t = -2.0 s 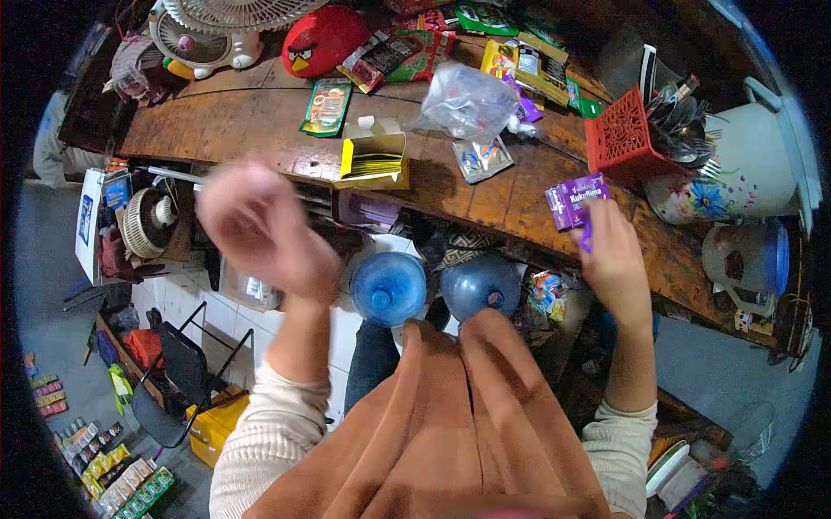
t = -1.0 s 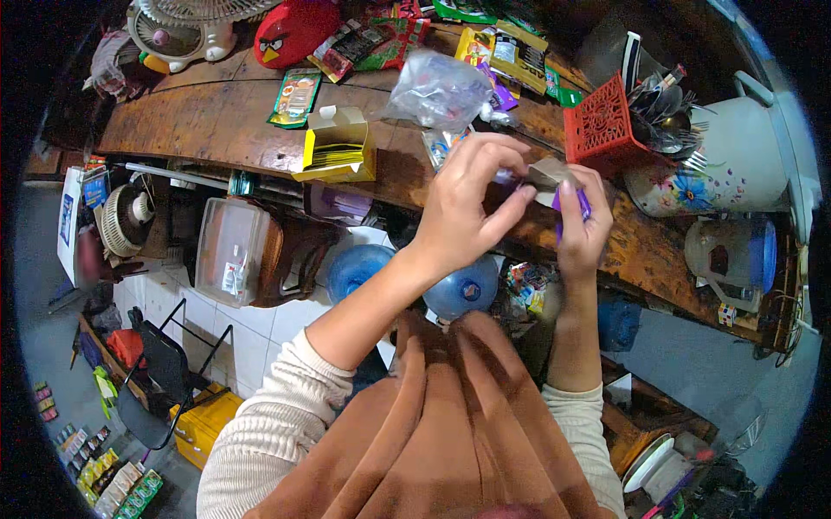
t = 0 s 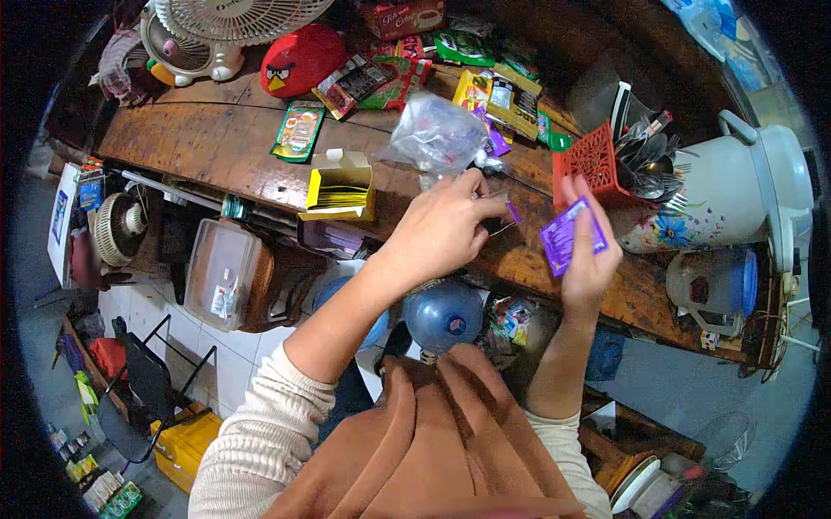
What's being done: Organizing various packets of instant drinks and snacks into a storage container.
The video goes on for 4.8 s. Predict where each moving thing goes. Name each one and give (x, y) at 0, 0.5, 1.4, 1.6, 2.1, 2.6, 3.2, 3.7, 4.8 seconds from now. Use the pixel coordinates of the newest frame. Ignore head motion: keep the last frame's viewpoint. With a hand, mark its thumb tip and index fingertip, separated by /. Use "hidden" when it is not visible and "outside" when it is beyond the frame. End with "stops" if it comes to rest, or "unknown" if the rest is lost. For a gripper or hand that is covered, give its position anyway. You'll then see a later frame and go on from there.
small purple carton: (499, 215) (504, 233) (502, 242) (505, 246) (498, 251) (516, 242) (514, 239) (516, 245) (311, 234)
purple drink sachet: (570, 236) (525, 230) (528, 238) (515, 239) (502, 244) hidden hidden hidden hidden
purple drink sachet: (492, 135) (492, 135) (492, 135) (492, 135) (492, 135) (498, 137) (526, 219) (515, 250) hidden
open yellow carton: (339, 191) (339, 191) (339, 191) (339, 191) (339, 191) (339, 191) (339, 191) (339, 191) (273, 223)
left hand: (475, 227)/(500, 209) (480, 242)/(514, 219) (494, 245)/(512, 219) (490, 247)/(511, 224) (485, 248)/(507, 231) (483, 213)/(491, 201) (515, 260)/(504, 217) (507, 259)/(508, 217) (294, 246)/(243, 188)
right hand: (576, 207)/(579, 177) (520, 245)/(531, 219) (519, 246)/(526, 227) (519, 239)/(522, 223) (501, 245)/(506, 230) (511, 133)/(521, 134) (575, 215)/(573, 195) (538, 258)/(541, 254) (337, 229)/(308, 185)

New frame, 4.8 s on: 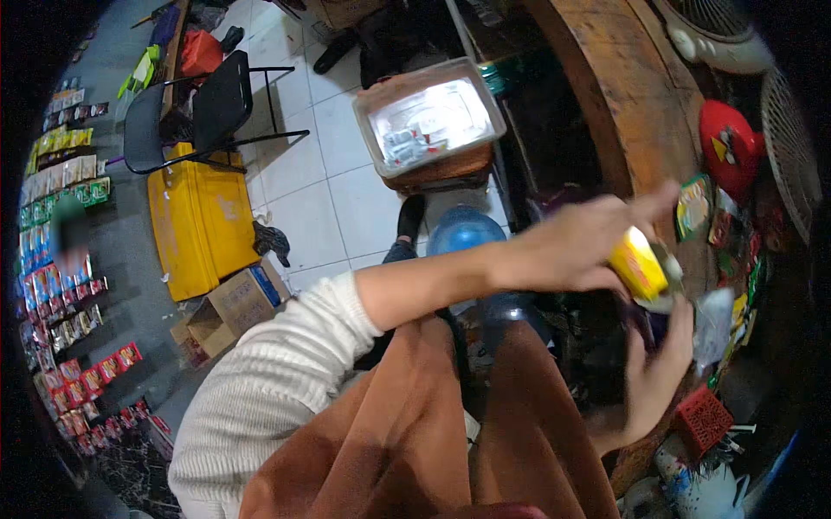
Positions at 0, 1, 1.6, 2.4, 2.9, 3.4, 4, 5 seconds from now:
small purple carton: (649, 320) (395, 125) stops
open yellow carton: (640, 265) (386, 107) stops
gold ABC coffee sachet: (737, 352) (737, 352) (737, 352) (733, 332) (734, 370) (722, 404) (667, 340) (642, 302)
yellow Energen sachet: (737, 318) (737, 318) (737, 318) (737, 318) (718, 312) (756, 334) (675, 353) (661, 311)
red and brown drink sachet: hidden hidden hidden hidden hidden hidden (732, 304) (757, 297)
left hand: (622, 294)/(662, 208) (388, 117)/(381, 95) (433, 86)/(437, 63) (735, 310)/(750, 300) (719, 302)/(728, 279) (758, 334)/(764, 308) (666, 346)/(674, 310) (644, 281)/(646, 273)
right hand: (646, 320)/(677, 277) (409, 133)/(409, 117) (495, 170)/(510, 134) (709, 337)/(733, 333) (725, 377)/(731, 370) (740, 401)/(769, 391) (696, 353)/(722, 340) (761, 303)/(767, 293)

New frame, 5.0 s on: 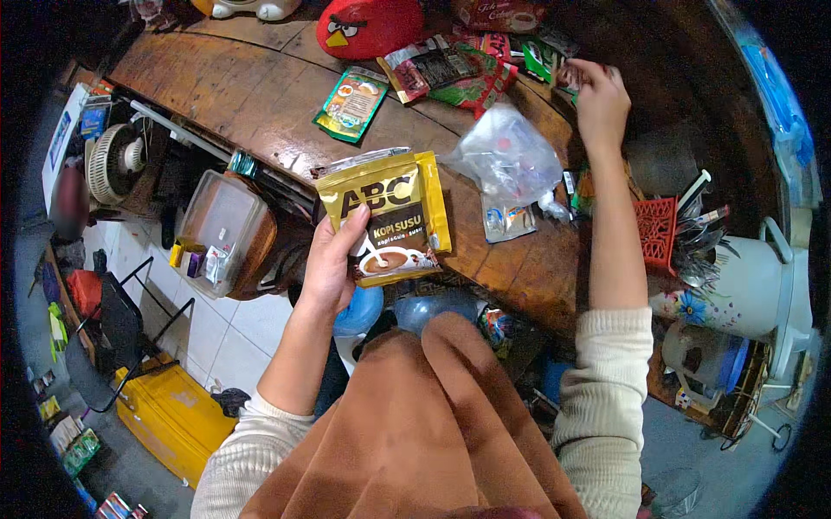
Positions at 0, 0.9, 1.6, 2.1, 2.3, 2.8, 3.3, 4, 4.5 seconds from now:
gold ABC coffee sachet: (379, 223) (281, 279) (175, 298) (151, 264) (170, 239) (201, 218) (205, 223) (199, 208) (195, 202)
yellow Energen sachet: (432, 205) (336, 270) (196, 283) (166, 253) (187, 231) (210, 212) (210, 218) (203, 206) (199, 205)
red and brown drink sachet: (569, 78) (354, 173) (199, 255) (195, 232) (210, 226) (234, 203) (230, 226) (239, 221) (201, 177)
left hand: (361, 207)/(374, 196) (259, 248)/(318, 189) (173, 297)/(190, 273) (155, 263)/(164, 238) (176, 241)/(182, 226) (210, 213)/(218, 204) (220, 221)/(227, 215) (214, 220)/(206, 188) (212, 227)/(193, 198)
right hand: (576, 77)/(573, 62) (377, 220)/(383, 208) (206, 272)/(217, 237) (208, 239)/(210, 233) (211, 235)/(212, 231) (243, 207)/(242, 199) (228, 228)/(233, 226) (239, 224)/(247, 222) (210, 174)/(211, 163)

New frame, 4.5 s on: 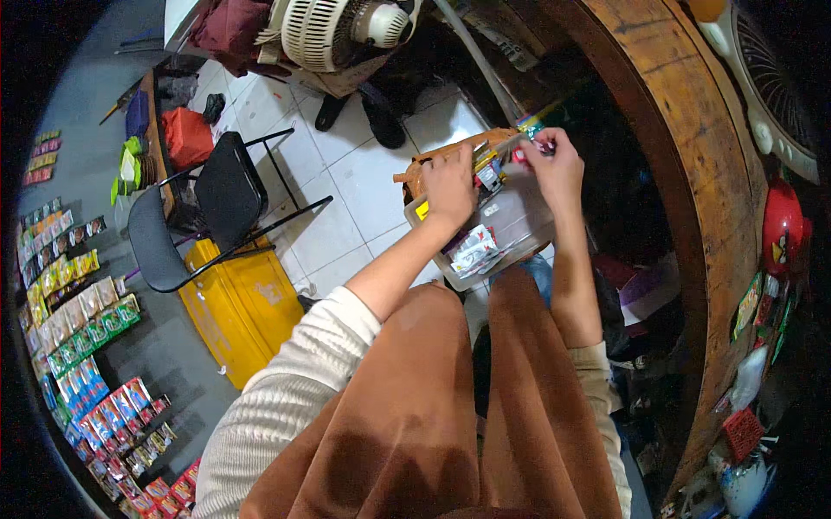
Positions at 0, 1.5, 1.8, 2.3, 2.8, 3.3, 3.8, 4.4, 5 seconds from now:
gold ABC coffee sachet: (482, 158) (467, 168) (475, 165) (463, 172) stops
yellow Energen sachet: (488, 167) (471, 174) stops
red and brown drink sachet: (530, 151) (477, 189) stops
green mango JasJus sachets: hidden hidden hidden hidden hidden hidden (786, 311) (773, 342) (765, 351)
green orange JasJus sachets: hidden hidden hidden hidden (772, 310) (785, 312) (796, 314) (787, 296) (775, 332)
left hand: (469, 188)/(466, 142) (463, 190)/(456, 164) (468, 186)/(463, 155) (688, 298)/(709, 286) (785, 329)/(790, 320) (784, 314)/(787, 307) (797, 304)/(794, 293) (784, 345)/(783, 315) (779, 349)/(778, 327)
right hand: (530, 146)/(535, 132) (482, 203)/(486, 161) (484, 197)/(488, 166) (733, 385)/(748, 362) (782, 318)/(774, 322) (786, 320)/(784, 318) (799, 325)/(796, 323) (786, 288)/(787, 291) (782, 328)/(781, 330)

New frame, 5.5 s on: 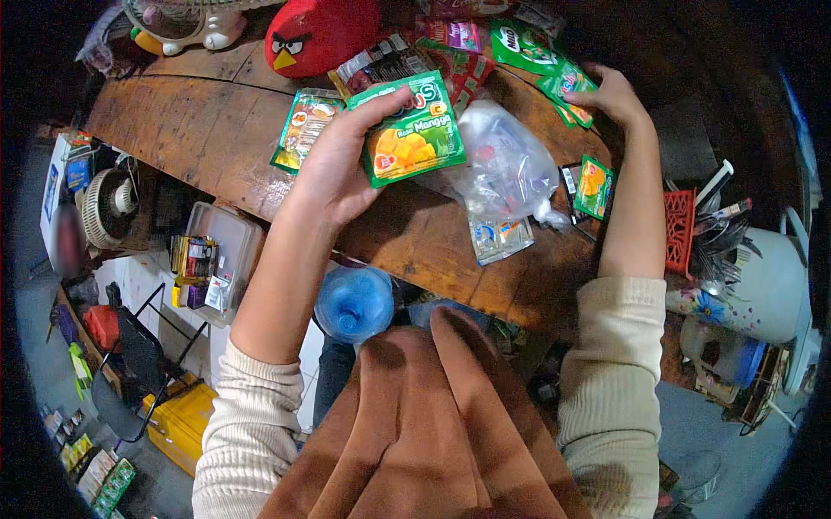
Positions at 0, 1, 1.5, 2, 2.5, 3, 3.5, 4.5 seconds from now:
green mango JasJus sachets: (409, 127) (575, 194) (504, 50) (352, 99) (381, 146) (336, 217) (326, 241) (190, 300)
green orange JasJus sachets: (569, 88) (601, 294) (587, 57) (562, 35) (629, 94) (614, 213) (620, 81) (224, 271)
green sachet with orange fruit picture: (593, 187) (615, 183) hidden hidden hidden hidden hidden hidden
green and white sachet: hidden hidden hidden hidden (574, 60) (585, 107) (574, 102) hidden
left hand: (401, 91)/(422, 95) (592, 199)/(595, 169) (491, 8)/(493, 25) (322, 53)/(361, 61) (348, 109)/(408, 97) (303, 185)/(347, 143) (298, 213)/(339, 167) (184, 293)/(179, 277)
right hand: (567, 93)/(586, 67) (588, 296)/(599, 286) (574, 37)/(572, 44) (572, 19)/(567, 26) (619, 94)/(621, 88) (611, 215)/(620, 192) (613, 70)/(621, 79) (222, 284)/(224, 273)

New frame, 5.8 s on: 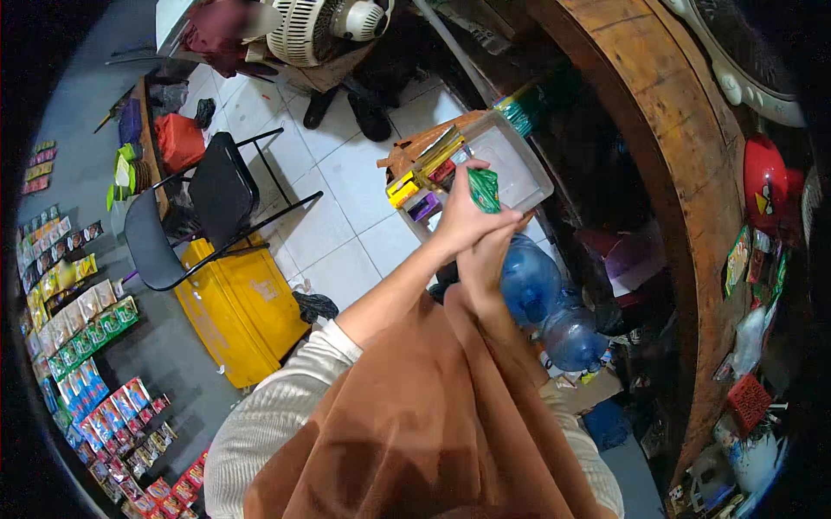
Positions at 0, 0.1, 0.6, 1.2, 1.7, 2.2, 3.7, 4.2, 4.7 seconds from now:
green mango JasJus sachets: (483, 189) (466, 206) (464, 239) (481, 159) (468, 141) (476, 132) (510, 147) stops
green orange JasJus sachets: (486, 192) (469, 213) (467, 240) (483, 162) (469, 144) (477, 135) (510, 151) stops
green and white sachet: hidden hidden hidden hidden hidden hidden (757, 281) (714, 343) (705, 344)
green sachet with orange label: (738, 258) (738, 258) (738, 258) (738, 258) (738, 258) (738, 258) (710, 226) (697, 343) (640, 326)
left hand: (514, 215)/(484, 164) (485, 201)/(472, 173) (473, 244)/(499, 210) (471, 136)/(464, 106) (459, 149)/(452, 126) (463, 139)/(461, 114) (716, 242)/(712, 200) (713, 350)/(714, 318) (658, 327)/(656, 301)
right hand: (458, 221)/(494, 201) (455, 241)/(495, 194) (473, 272)/(478, 188) (496, 163)/(489, 145) (477, 140)/(468, 128) (472, 156)/(498, 130) (758, 280)/(758, 290) (728, 367)/(734, 350) (712, 348)/(717, 349)

